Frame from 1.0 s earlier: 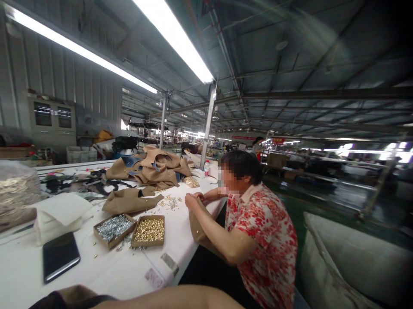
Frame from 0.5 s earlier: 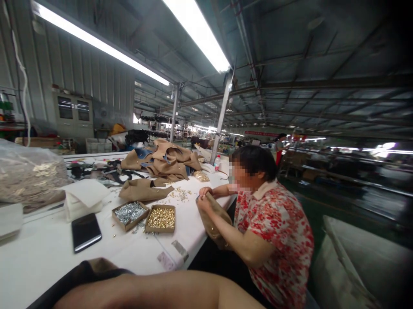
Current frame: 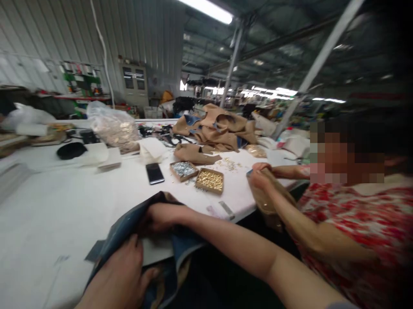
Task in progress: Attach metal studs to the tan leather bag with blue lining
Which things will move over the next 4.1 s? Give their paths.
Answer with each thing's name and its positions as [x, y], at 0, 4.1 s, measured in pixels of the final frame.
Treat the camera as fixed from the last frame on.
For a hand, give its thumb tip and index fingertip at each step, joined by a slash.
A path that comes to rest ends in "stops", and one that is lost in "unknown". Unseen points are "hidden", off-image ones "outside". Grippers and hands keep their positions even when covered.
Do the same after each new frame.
tan leather bag with blue lining: [152, 253] [143, 252]
left hand: [147, 272]/[142, 242] [128, 291]/[135, 260]
right hand: [147, 233]/[140, 237] [134, 230]/[128, 232]

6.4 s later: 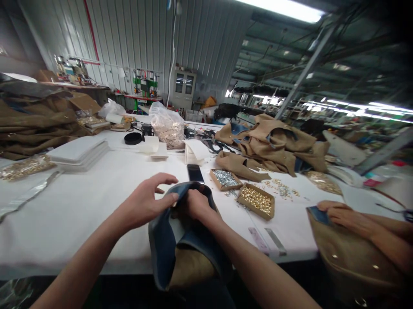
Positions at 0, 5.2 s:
tan leather bag with blue lining: [188, 240] outside
left hand: [177, 198]/[181, 184] [235, 301]/[249, 273]

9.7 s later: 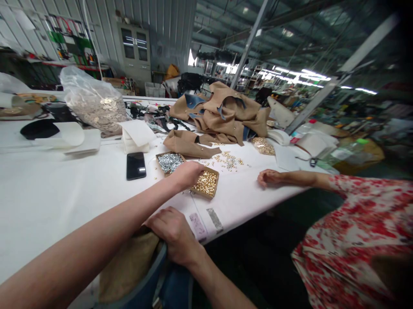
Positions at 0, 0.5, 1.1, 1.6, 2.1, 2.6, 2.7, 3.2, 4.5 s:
tan leather bag with blue lining: [142, 273] [130, 306] outside outside outside outside outside outside [145, 286]
small gold stud: hidden [139, 237] [124, 261] [124, 267] [123, 267] hidden hidden hidden hidden
left hand: [200, 174]/[200, 178] [139, 228]/[141, 229] [120, 265]/[129, 260] [116, 273]/[129, 264] [107, 282]/[127, 261] [101, 284]/[123, 258] [101, 283]/[124, 257] [107, 276]/[133, 252] unknown
right hand: [151, 235]/[144, 228] [145, 255]/[135, 247] [137, 274]/[122, 270] [140, 278]/[124, 274] [142, 273]/[127, 272] [139, 267]/[125, 265] [139, 267]/[125, 266] [142, 267]/[131, 263] [123, 219]/[102, 201]

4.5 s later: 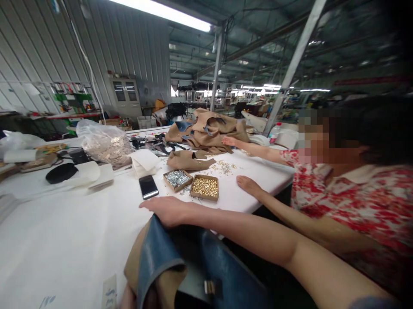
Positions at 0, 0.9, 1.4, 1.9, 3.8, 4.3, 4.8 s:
tan leather bag with blue lining: [184, 266] [173, 249] [165, 250] [158, 250] hidden [143, 270] [149, 266]
right hand: [157, 220]/[139, 210] [139, 225]/[134, 231] [161, 190]/[159, 188] unknown

